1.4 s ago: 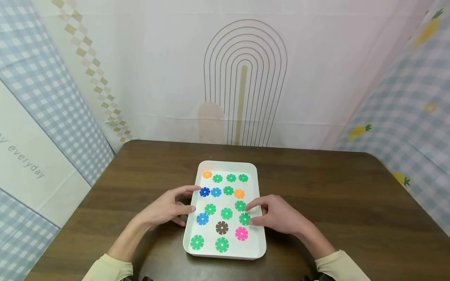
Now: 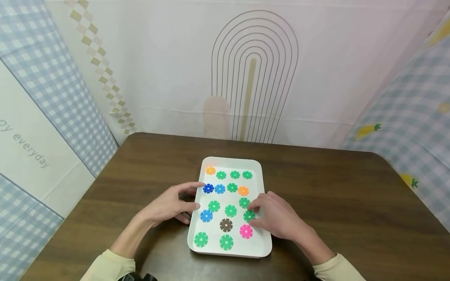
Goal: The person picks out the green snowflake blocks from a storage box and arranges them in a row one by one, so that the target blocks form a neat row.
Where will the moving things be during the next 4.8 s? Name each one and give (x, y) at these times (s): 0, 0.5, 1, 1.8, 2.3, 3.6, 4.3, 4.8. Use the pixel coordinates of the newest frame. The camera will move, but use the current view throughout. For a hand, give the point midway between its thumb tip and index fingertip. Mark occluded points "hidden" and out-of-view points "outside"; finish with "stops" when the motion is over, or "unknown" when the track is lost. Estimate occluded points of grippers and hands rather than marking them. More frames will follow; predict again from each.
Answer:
green snowflake block: (249, 216) (249, 216) (249, 217) (248, 218) (247, 215) (274, 199) (273, 201) (272, 202)
right hand: (250, 219) (251, 219) (249, 219) (249, 218) (250, 214) (276, 197) (276, 200) (277, 196)

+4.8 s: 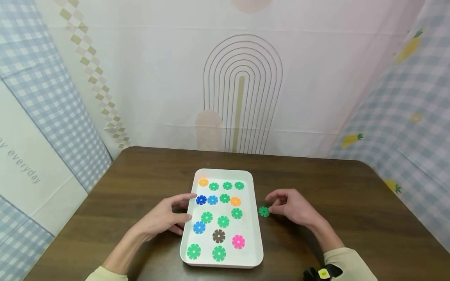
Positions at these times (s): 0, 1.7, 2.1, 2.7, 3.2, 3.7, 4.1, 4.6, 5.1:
green snowflake block: (219, 253) (219, 253) (219, 253) (220, 253) (219, 254) (217, 254) (217, 256) (217, 244) (219, 237)
right hand: (268, 205) (221, 253) (220, 255) (220, 254) (221, 255) (219, 256) (218, 256) (220, 243) (222, 236)

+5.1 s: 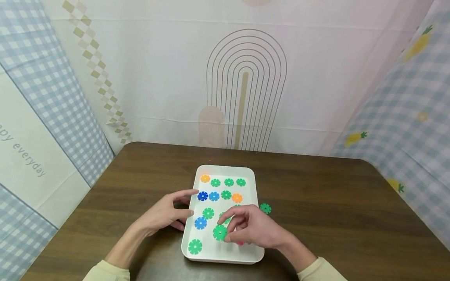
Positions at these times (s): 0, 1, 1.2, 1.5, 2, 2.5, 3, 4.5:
green snowflake block: (220, 233) (263, 192) (273, 198) (279, 200) (279, 205) (278, 207) stops
right hand: (224, 232) (266, 194) (277, 198) (282, 200) (281, 203) (280, 206) (280, 207) (273, 197)

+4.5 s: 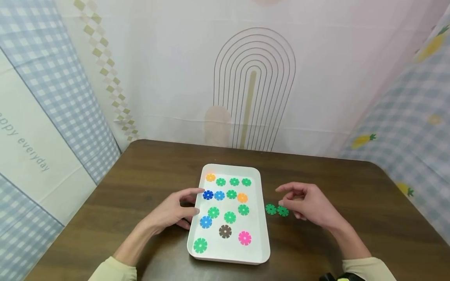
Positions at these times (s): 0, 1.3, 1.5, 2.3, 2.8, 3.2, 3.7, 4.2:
right hand: (279, 198) (206, 244) (205, 245) (203, 245) (203, 246) (201, 248) (199, 248) (201, 242)

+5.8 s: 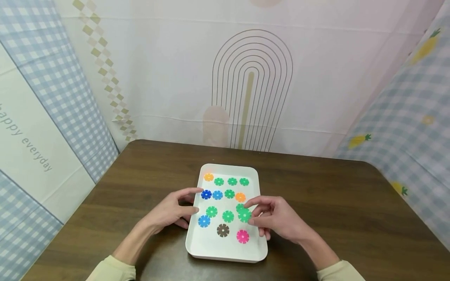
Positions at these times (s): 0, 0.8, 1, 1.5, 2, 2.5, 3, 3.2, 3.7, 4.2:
green snowflake block: (244, 215) (284, 201) (288, 200) (293, 202) (294, 207) (293, 210) stops
right hand: (248, 215) (287, 202) (290, 201) (295, 203) (296, 206) (296, 208) (295, 210) (295, 210) (297, 210) (285, 196)

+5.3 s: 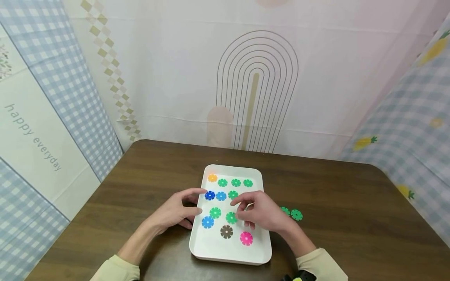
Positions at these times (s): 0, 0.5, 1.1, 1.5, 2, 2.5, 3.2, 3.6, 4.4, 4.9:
green snowflake block: (231, 218) (231, 218) (232, 217) (232, 217) (231, 217) (227, 221) (220, 225) stops
right hand: (235, 211) (233, 215) (233, 218) (232, 218) (231, 218) (232, 220) (226, 220) (221, 225) stops

